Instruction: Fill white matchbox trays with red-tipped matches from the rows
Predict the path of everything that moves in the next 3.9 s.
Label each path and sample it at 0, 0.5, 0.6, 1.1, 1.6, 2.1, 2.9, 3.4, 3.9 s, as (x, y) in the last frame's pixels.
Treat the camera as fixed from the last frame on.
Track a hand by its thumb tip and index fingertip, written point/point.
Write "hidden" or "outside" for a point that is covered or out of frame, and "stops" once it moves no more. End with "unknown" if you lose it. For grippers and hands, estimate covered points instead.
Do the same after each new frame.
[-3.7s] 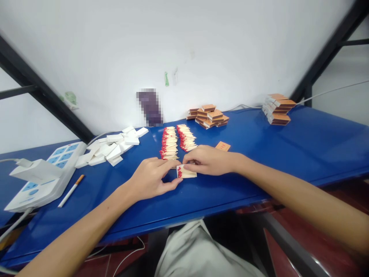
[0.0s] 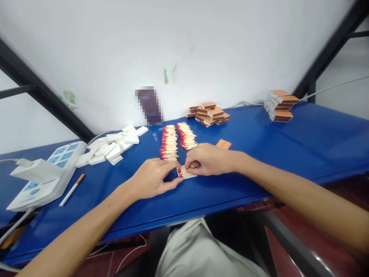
right hand: (190, 170)/(190, 174) (190, 166)/(189, 167) (190, 162)/(190, 163) (196, 145)/(193, 146) (195, 147)/(193, 148) (193, 150)/(193, 151) (194, 151)/(193, 153) stops

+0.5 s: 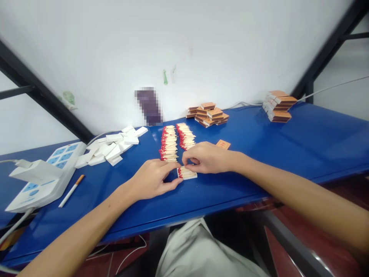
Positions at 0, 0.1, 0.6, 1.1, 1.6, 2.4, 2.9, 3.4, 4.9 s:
right hand: (190, 166)/(189, 167) (189, 162)/(189, 164) (196, 146)/(193, 146) (194, 147)/(192, 148) (193, 150)/(193, 151) (194, 151)/(192, 153) (194, 152)/(192, 153) (195, 153)/(194, 155) (190, 155)/(194, 156)

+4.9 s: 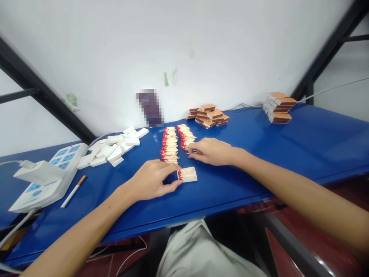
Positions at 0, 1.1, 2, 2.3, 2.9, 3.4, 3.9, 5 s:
right hand: (191, 156)/(194, 157) (191, 150)/(194, 153) (192, 151)/(194, 153) (192, 152)/(195, 154) (194, 147)/(195, 150) (192, 149)/(191, 152) (193, 148)/(191, 152) (193, 152)/(188, 152)

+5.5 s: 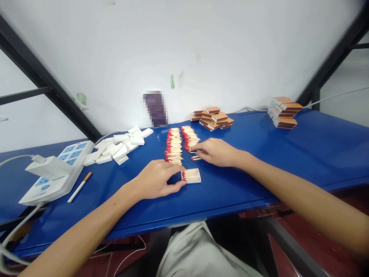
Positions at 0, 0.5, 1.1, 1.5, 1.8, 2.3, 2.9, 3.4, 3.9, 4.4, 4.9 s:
right hand: (198, 154)/(192, 153) (197, 154)/(194, 156) (197, 153)/(195, 156) (197, 153)/(198, 157) (197, 152)/(198, 155) (198, 150)/(200, 152) (198, 150)/(199, 153) (197, 150)/(199, 153) (196, 150)/(195, 151) (196, 150)/(192, 151) (197, 150)/(194, 155)

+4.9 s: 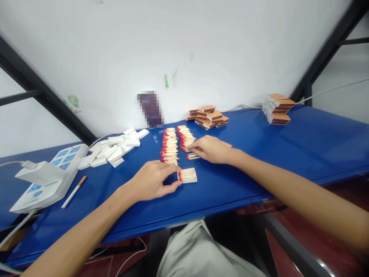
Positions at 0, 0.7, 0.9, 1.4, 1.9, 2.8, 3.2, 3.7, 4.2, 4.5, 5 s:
right hand: (193, 150)/(190, 154) (194, 150)/(189, 155) (194, 150)/(190, 155) (194, 149)/(187, 151) (193, 150)/(192, 155) (196, 161)/(193, 155) stops

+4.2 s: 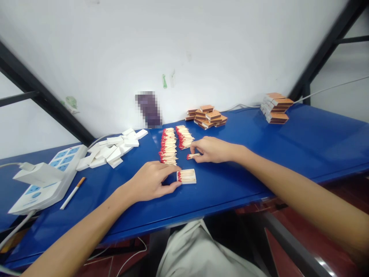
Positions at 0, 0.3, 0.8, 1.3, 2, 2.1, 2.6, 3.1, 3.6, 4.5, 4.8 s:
small bunch of red-tipped matches: (194, 155) (194, 154) (194, 154) (194, 154) (188, 155) (186, 160) (184, 170) (186, 173) (185, 175) stops
right hand: (194, 159)/(195, 157) (196, 157)/(196, 155) (194, 158)/(195, 154) (194, 158)/(196, 156) (190, 160)/(193, 159) (188, 164)/(191, 165) (187, 174)/(189, 175) (187, 173)/(190, 173) (187, 175)/(191, 175) (187, 170)/(191, 171) (197, 164)/(196, 163)

